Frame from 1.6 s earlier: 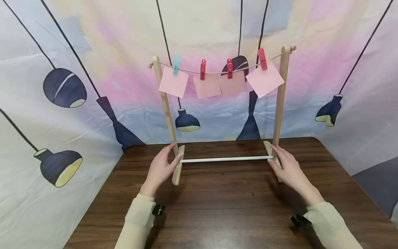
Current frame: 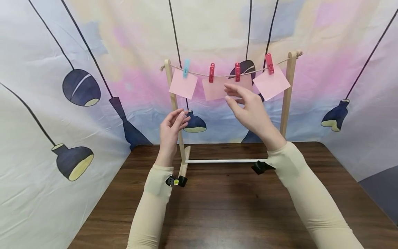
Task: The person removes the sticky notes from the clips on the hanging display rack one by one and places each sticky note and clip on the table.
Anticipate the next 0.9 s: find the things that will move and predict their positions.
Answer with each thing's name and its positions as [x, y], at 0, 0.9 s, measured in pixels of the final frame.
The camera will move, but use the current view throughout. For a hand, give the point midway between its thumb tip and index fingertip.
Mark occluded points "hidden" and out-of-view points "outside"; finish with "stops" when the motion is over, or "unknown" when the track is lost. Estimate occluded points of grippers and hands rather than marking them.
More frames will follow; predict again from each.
left hand: [178, 110] [183, 96]
right hand: [221, 91] [192, 53]

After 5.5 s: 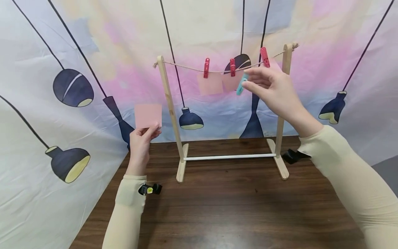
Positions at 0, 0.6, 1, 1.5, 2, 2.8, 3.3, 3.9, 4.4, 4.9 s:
pink sticky note: [148, 116] [152, 131] [152, 141] [155, 149] [157, 158] [161, 167] [163, 171] [163, 173] stops
light blue clip: [242, 84] [276, 113] [285, 122] [293, 137] [298, 148] [299, 158] [300, 160] [299, 160] [300, 161] [303, 168]
left hand: [152, 124] [150, 139] [148, 146] [150, 154] [152, 163] [155, 172] [154, 176] [153, 179] [153, 181] [153, 182]
right hand: [238, 79] [272, 108] [284, 117] [292, 131] [296, 143] [295, 152] [295, 154] [295, 153] [295, 153] [296, 161]

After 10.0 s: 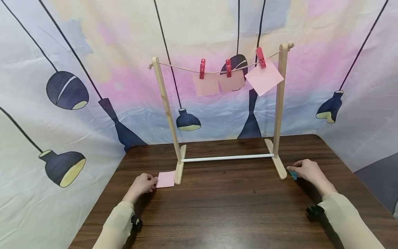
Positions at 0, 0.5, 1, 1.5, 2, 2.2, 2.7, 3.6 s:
left hand: [150, 183] [149, 178] [147, 163] [156, 151] [166, 139] [171, 133] [179, 112] [189, 87]
right hand: [288, 167] [288, 166] [287, 150] [273, 141] [259, 134] [253, 129] [237, 103] [199, 58]

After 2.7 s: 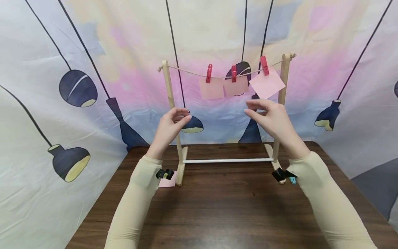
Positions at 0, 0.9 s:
left hand: [185, 113] [196, 90]
right hand: [241, 106] [207, 63]

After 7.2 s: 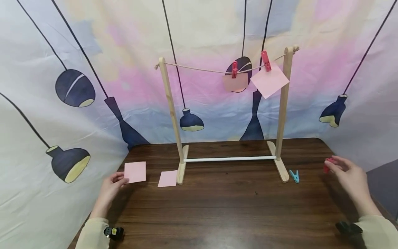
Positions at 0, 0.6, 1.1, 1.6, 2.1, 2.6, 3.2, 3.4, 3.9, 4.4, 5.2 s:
pink sticky note: [135, 172] [139, 177] [139, 179] stops
red clip: [328, 165] [325, 171] [320, 171] [314, 172] stops
left hand: [122, 177] [125, 181] [125, 184] [125, 184] [124, 184] [124, 183] [122, 182] [120, 176] [116, 154] [124, 136] [160, 109]
right hand: [326, 160] [321, 166] [316, 166] [311, 167] [309, 168] [311, 168] [312, 167] [315, 162] [327, 135] [320, 115] [306, 69]

